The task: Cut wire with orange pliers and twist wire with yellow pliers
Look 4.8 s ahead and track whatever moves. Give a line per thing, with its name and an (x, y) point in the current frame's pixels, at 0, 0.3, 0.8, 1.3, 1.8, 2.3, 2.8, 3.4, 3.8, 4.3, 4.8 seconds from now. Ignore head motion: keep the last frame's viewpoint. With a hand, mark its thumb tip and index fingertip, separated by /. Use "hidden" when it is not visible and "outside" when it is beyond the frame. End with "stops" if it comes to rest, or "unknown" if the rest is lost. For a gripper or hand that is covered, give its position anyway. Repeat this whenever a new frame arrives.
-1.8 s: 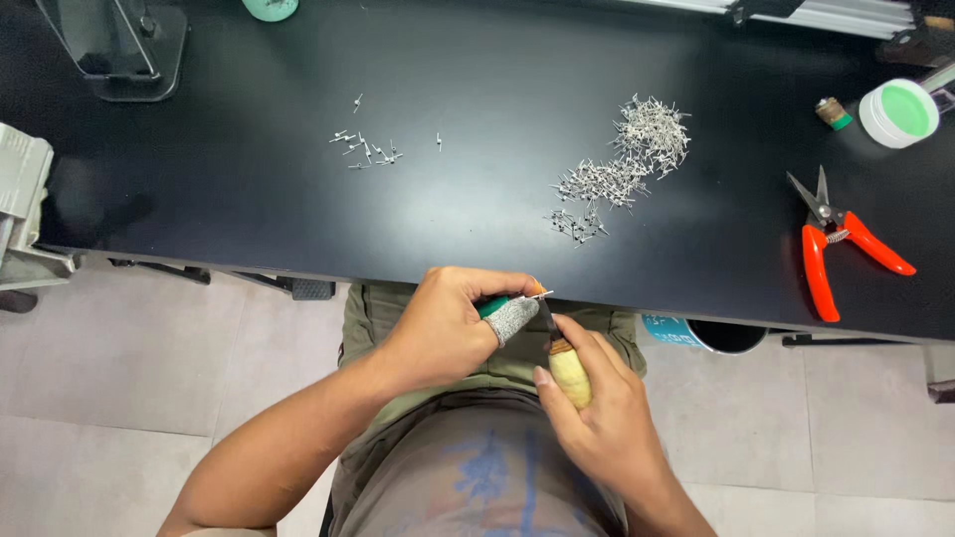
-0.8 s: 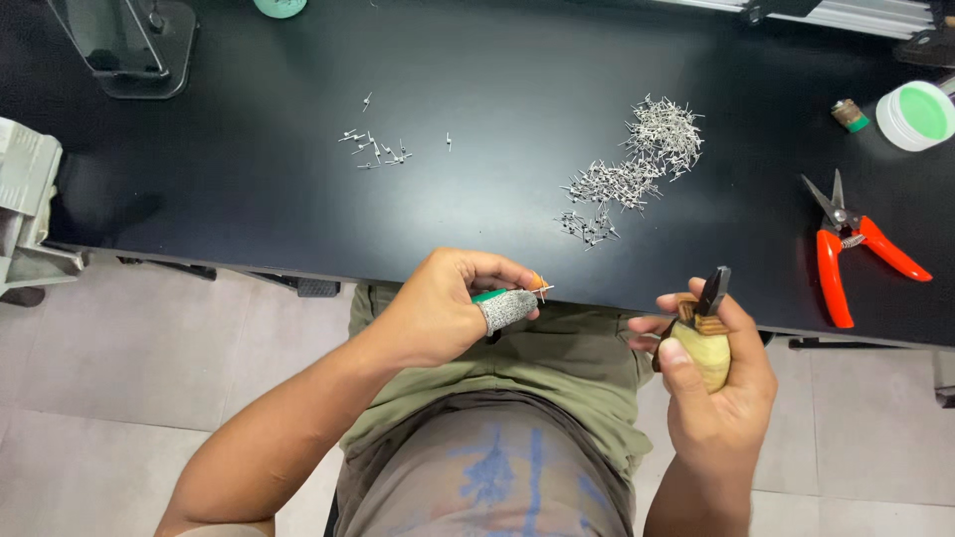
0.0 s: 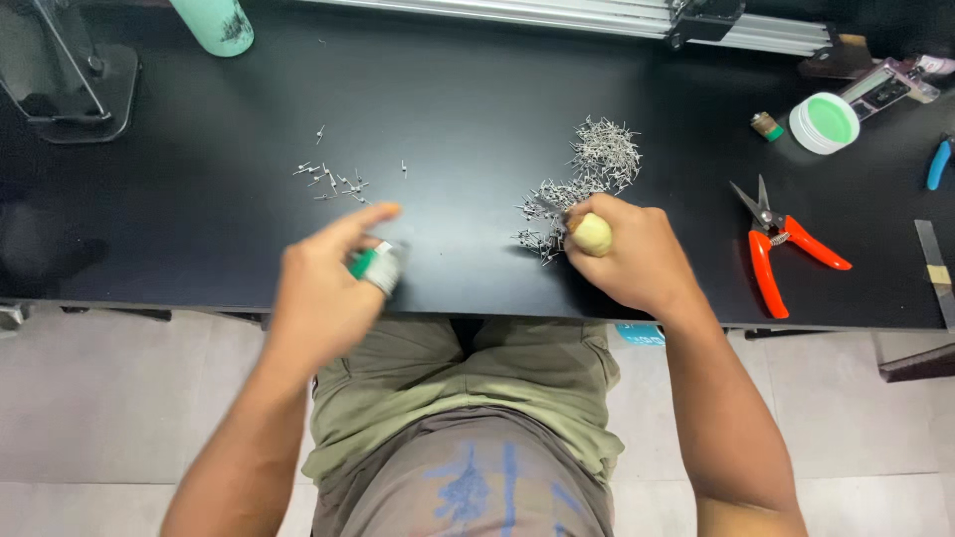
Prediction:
yellow-handled pliers: (588, 233) (600, 237) (609, 223) (632, 276) (611, 325) (555, 367) (548, 368) stops
small green-handled holding tool: (366, 263) (398, 305) (477, 309) (492, 317) (505, 343) (463, 316) (469, 326) (460, 321) stops
small metal wire pin: hidden hidden hidden hidden (544, 333) (509, 289) (515, 302) stops
left hand: (384, 263)/(396, 213) (425, 308)/(438, 264) (502, 314)/(519, 283) (524, 314)/(535, 297) (520, 342)/(543, 330) (507, 309)/(517, 287) (509, 322)/(522, 301) (489, 324)/(517, 304) (456, 326)/(511, 298) (485, 330)/(518, 311) (492, 322)/(516, 307)
right hand: (570, 252)/(570, 218) (579, 261)/(581, 226) (564, 248)/(576, 217) (568, 278)/(599, 249) (549, 332)/(572, 303) (527, 375)/(539, 318) (523, 374)/(527, 320) (525, 368)/(530, 318) (526, 372)/(533, 319) (525, 377)/(533, 322) (524, 380)/(528, 325)

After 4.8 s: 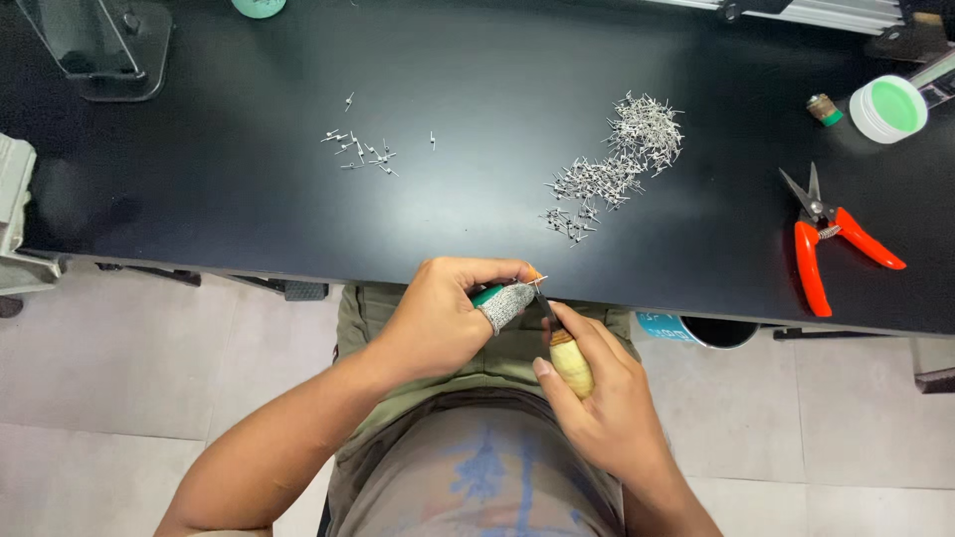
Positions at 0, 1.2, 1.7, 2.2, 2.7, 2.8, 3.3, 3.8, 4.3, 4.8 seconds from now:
small green-handled holding tool: (486, 295) (485, 300) (483, 303) (481, 305) (480, 308) (481, 311) (477, 303) (482, 310) (485, 315) (487, 321)
small metal wire pin: (539, 280) (532, 274) (547, 285) (536, 287) (527, 288) (529, 291) (528, 284) (533, 295) (525, 296) (518, 297)
left hand: (512, 300)/(538, 287) (512, 302)/(531, 275) (506, 302)/(539, 295) (474, 312)/(525, 289) (495, 312)/(525, 284) (498, 316)/(528, 288) (513, 307)/(529, 285) (520, 314)/(534, 296) (498, 305)/(527, 287) (514, 314)/(511, 278)

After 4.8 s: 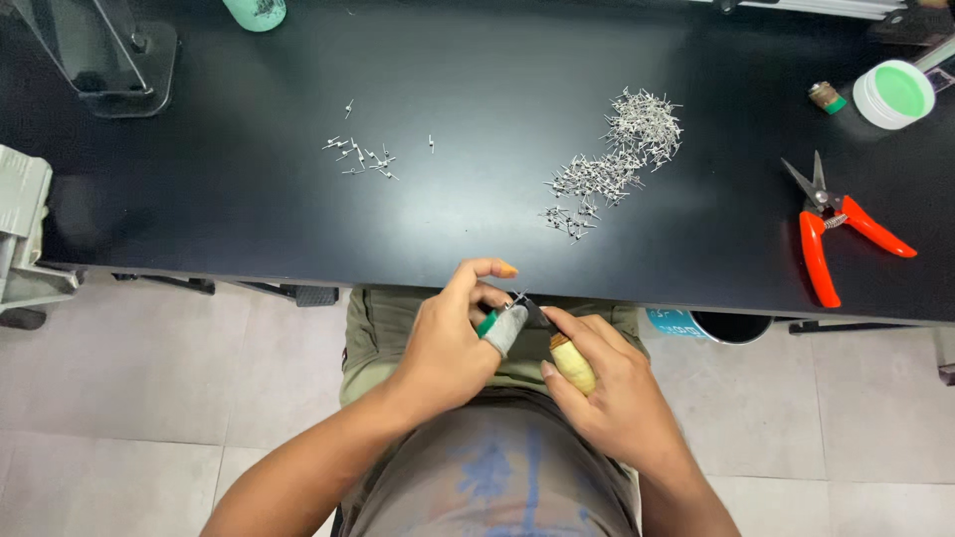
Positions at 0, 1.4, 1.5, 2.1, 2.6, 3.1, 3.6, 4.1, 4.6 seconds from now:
yellow-handled pliers: (567, 358) (564, 401) (568, 399) (576, 400) (575, 392) (575, 395) (575, 396) (572, 392) (574, 386)
small metal wire pin: (519, 297) (486, 430) (487, 426) (497, 416) (497, 406) stops
left hand: (516, 313)/(512, 278) (472, 425)/(454, 438) (477, 422)/(463, 436) (486, 424)/(476, 425) (488, 405)/(475, 414) stops
right hand: (548, 366)/(545, 310) (574, 406)/(538, 393) (572, 405)/(538, 390) (577, 403)/(541, 385) (573, 395)/(551, 377) (579, 394)/(557, 376) (589, 405)/(556, 374) (586, 410)/(550, 369) (582, 400)/(540, 366)

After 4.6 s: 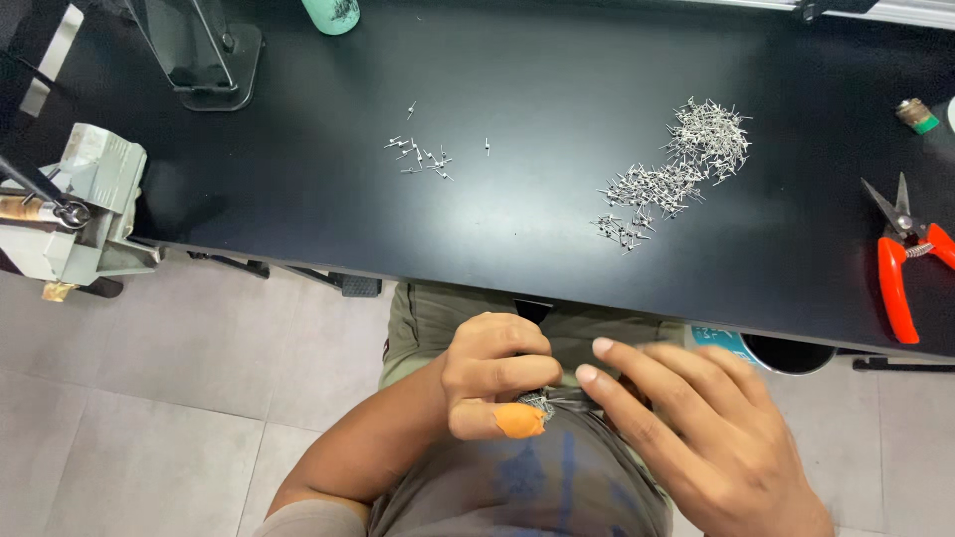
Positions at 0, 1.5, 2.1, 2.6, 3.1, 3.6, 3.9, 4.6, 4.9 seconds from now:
yellow-handled pliers: (624, 397) (671, 221) (739, 253) (687, 338) (613, 369) stops
small green-handled holding tool: hidden (498, 263) (534, 303) (566, 340) (526, 309) stops
left hand: (538, 407)/(525, 411) (538, 259)/(537, 214) (598, 303)/(624, 287) (599, 336)/(633, 320) (570, 310)/(579, 289) (566, 312)/(582, 287) (533, 300)/(571, 278) (567, 314)/(584, 304) (573, 313)/(589, 306)
right hand: (632, 412)/(590, 373) (651, 246)/(653, 215) (663, 254)/(699, 225) (618, 331)/(661, 300) (582, 371)/(598, 319) stops

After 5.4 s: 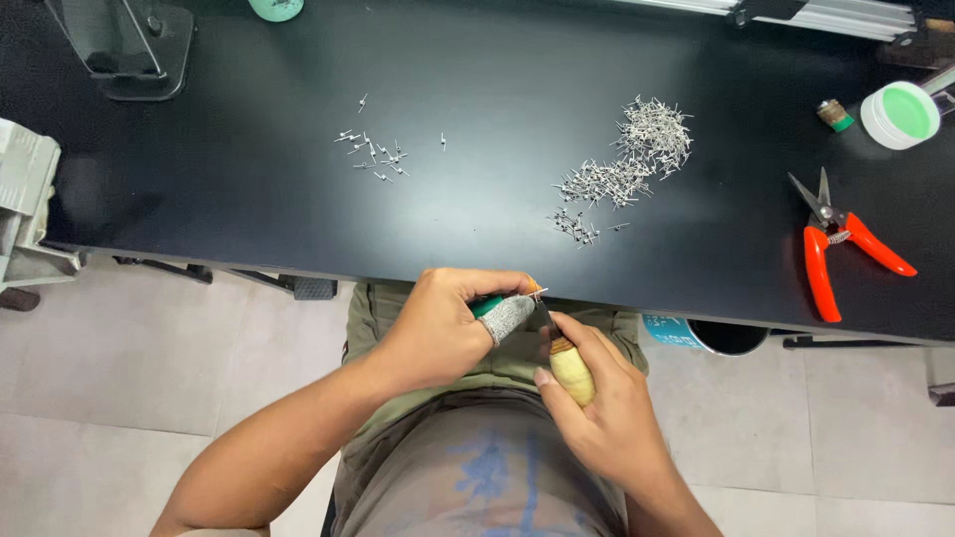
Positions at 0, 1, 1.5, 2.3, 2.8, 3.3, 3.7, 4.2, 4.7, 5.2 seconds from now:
yellow-handled pliers: (567, 362) (564, 369) (564, 373) (675, 332) (751, 229) stops
orange-handled cutting pliers: (834, 233) (834, 233) (834, 233) (834, 233) (842, 233) (616, 338) (587, 340) (584, 337) (586, 330) (836, 232)
small green-handled holding tool: (486, 306) (489, 317) (480, 308) (477, 302) (523, 303) (563, 326) (553, 325) (551, 320) (548, 315) (364, 186)
left hand: (521, 308)/(540, 301) (505, 313)/(531, 291) (513, 316)/(532, 300) (521, 302)/(531, 292) (543, 249)/(542, 260) (575, 269)/(571, 275) (569, 278)/(563, 277) (564, 269)/(561, 275) (558, 259)/(555, 267) (403, 175)/(376, 173)
right hand: (544, 374)/(549, 317) (543, 382)/(552, 326) (542, 387)/(547, 330) (640, 333)/(658, 282) (813, 242)/(859, 211) (599, 384)/(632, 299) (566, 375)/(600, 302) (565, 372)/(596, 303) (581, 362)/(599, 300) (808, 238)/(852, 213)

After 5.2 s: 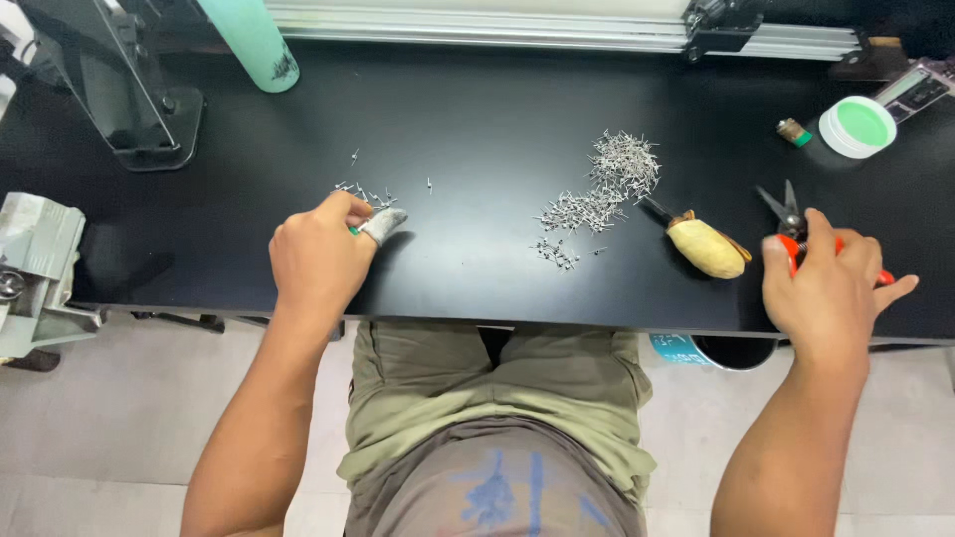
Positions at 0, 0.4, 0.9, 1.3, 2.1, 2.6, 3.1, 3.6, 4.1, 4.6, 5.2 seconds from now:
yellow-handled pliers: (700, 245) (694, 236) (706, 241) (706, 241) (628, 246) (667, 269) (630, 324) (559, 366) (550, 372) stops
small green-handled holding tool: (355, 230) hidden hidden hidden (478, 295) (498, 310) (522, 336) (475, 322) stops
small metal wire pin: (598, 251) (598, 251) (598, 251) (598, 251) hidden hidden hidden (520, 304) (524, 311) (529, 299) (528, 310)
left hand: (390, 217)/(366, 217) (367, 268)/(403, 217) (395, 257)/(423, 204) (424, 238)/(458, 203) (491, 293)/(514, 272) (525, 303)/(542, 281) (541, 333)/(561, 321) (517, 318)/(523, 299) (518, 328)/(528, 306) (481, 312)/(513, 294) (506, 324)/(521, 308)
right hand: (773, 247)/(812, 220) (686, 240)/(698, 208) (600, 382)/(578, 385) (628, 355)/(621, 321) (608, 262)/(609, 234) (627, 270)/(658, 235) (569, 317)/(607, 298) (538, 376)/(546, 319) (531, 379)/(536, 326) stops

